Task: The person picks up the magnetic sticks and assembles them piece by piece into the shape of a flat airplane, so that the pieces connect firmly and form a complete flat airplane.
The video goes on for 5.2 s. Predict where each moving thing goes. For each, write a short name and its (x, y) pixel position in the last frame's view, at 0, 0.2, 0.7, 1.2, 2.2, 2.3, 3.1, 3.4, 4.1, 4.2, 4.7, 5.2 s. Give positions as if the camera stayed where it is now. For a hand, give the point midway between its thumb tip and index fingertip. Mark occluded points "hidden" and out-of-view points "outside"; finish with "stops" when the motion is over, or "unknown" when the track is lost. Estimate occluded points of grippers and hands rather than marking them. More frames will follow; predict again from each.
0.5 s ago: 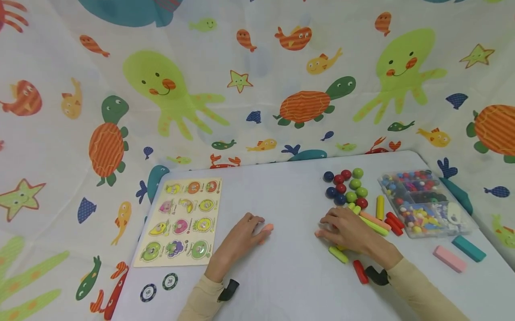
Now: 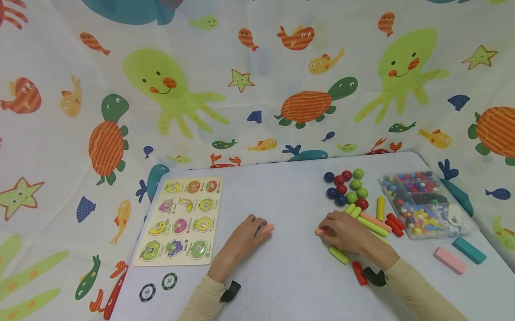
pink curved magnetic stick: (267, 229) (267, 230) (266, 229) (265, 229) (264, 230) (263, 230) (259, 244) (258, 242) (251, 236) stops
pink curved magnetic stick: (320, 232) (319, 231) (307, 218) (288, 216) (273, 223) (271, 224) (267, 223) (265, 219) (254, 213) stops
short red magnetic stick: hidden hidden hidden (340, 221) (340, 221) (340, 221) (340, 221) (340, 221) (340, 221) (340, 221) (336, 223) (329, 218)
left hand: (264, 230) (264, 230) (264, 230) (264, 230) (264, 229) (263, 228) (260, 227) (256, 225) (246, 218) (247, 216) stops
right hand: (316, 236) (314, 235) (303, 221) (284, 219) (270, 226) (269, 226) (273, 224) (284, 218) (324, 218) (327, 222) (331, 228) (322, 222)

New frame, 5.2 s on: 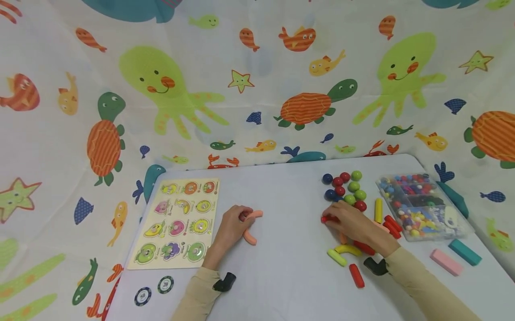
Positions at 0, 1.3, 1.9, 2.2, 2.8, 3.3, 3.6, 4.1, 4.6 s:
short red magnetic stick: (328, 219) (306, 209) (280, 210) (270, 213) (267, 213) stops
short lime magnetic stick: (347, 211) (347, 211) (347, 211) (347, 211) (347, 211) (347, 211) (347, 211) (347, 211) (324, 211)
left hand: (249, 217) (249, 217) (249, 217) (249, 216) (249, 217) (246, 215) (244, 215) (245, 226) (249, 238)
right hand: (321, 224) (302, 212) (275, 213) (266, 216) (262, 216) (275, 207) (297, 200) (319, 205) (319, 213)

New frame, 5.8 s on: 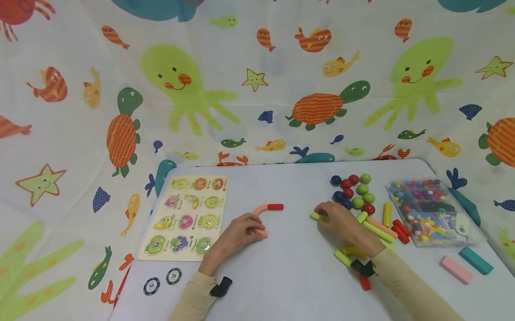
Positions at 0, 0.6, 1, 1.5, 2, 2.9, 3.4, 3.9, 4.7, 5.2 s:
short lime magnetic stick: (316, 216) (290, 229) (280, 234) stops
dark blue magnetic ball: (346, 204) (346, 204) (346, 204) (346, 204) (346, 204) (346, 204) (346, 204) (346, 204) (341, 207) (320, 205)
left hand: (260, 236) (260, 235) (260, 234) (262, 235) (262, 234) (259, 210) (262, 206) (267, 206) stops
right hand: (313, 218) (287, 231) (276, 236) unknown

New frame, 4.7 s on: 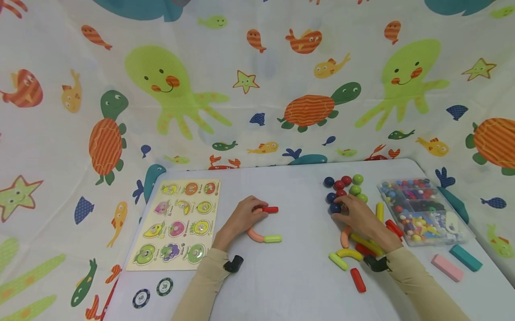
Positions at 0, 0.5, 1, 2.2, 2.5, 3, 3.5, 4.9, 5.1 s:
dark blue magnetic ball: (335, 209) (314, 207) (292, 209) (283, 209) stops
dark blue magnetic ball: (331, 198) (331, 198) (331, 198) (331, 198) (331, 198) (331, 198) (332, 197) (294, 233) (291, 236)
left hand: (264, 211) (263, 211) (263, 212) (259, 209) (255, 211) (261, 230) (269, 240) stops
right hand: (330, 210) (308, 209) (287, 211) (283, 211) (299, 204) (322, 195) (326, 198) (288, 236) (285, 238)

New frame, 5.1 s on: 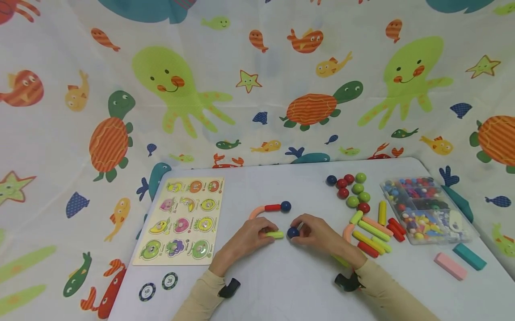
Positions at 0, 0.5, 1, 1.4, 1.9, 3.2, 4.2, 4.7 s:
pink curved magnetic stick: (257, 210) (257, 210) (246, 210) (244, 209) (244, 209) (249, 207) (249, 207) hidden
short red magnetic stick: (273, 208) (273, 208) (262, 206) stops
short lime magnetic stick: (275, 235) (274, 234) (263, 233) stops
dark blue magnetic ball: (286, 206) (286, 206) (275, 205) stops
dark blue magnetic ball: (293, 233) (288, 233) (277, 232) stops
left hand: (272, 236) (271, 236) (261, 233) (258, 233) (259, 232) (249, 216) stops
right hand: (287, 235) (283, 236) (272, 234) (270, 234) (278, 229) (347, 221) (350, 217) (350, 215)

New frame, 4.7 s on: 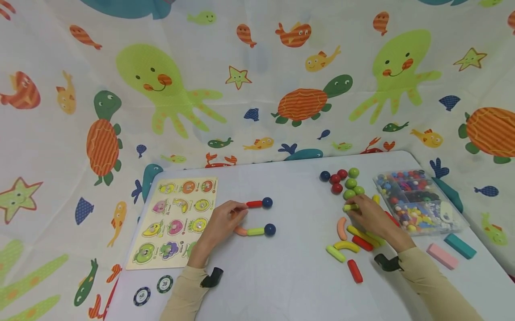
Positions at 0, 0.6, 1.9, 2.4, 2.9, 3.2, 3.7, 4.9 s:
short lime magnetic stick: (349, 208) (349, 198) (281, 184) (266, 187) stops
left hand: (242, 212) (242, 211) (254, 203) (254, 204) (255, 204) (255, 204) (256, 203) (256, 198)
right hand: (344, 210) (345, 201) (275, 182) (262, 185) (261, 190) (262, 191) (271, 190) (334, 185)

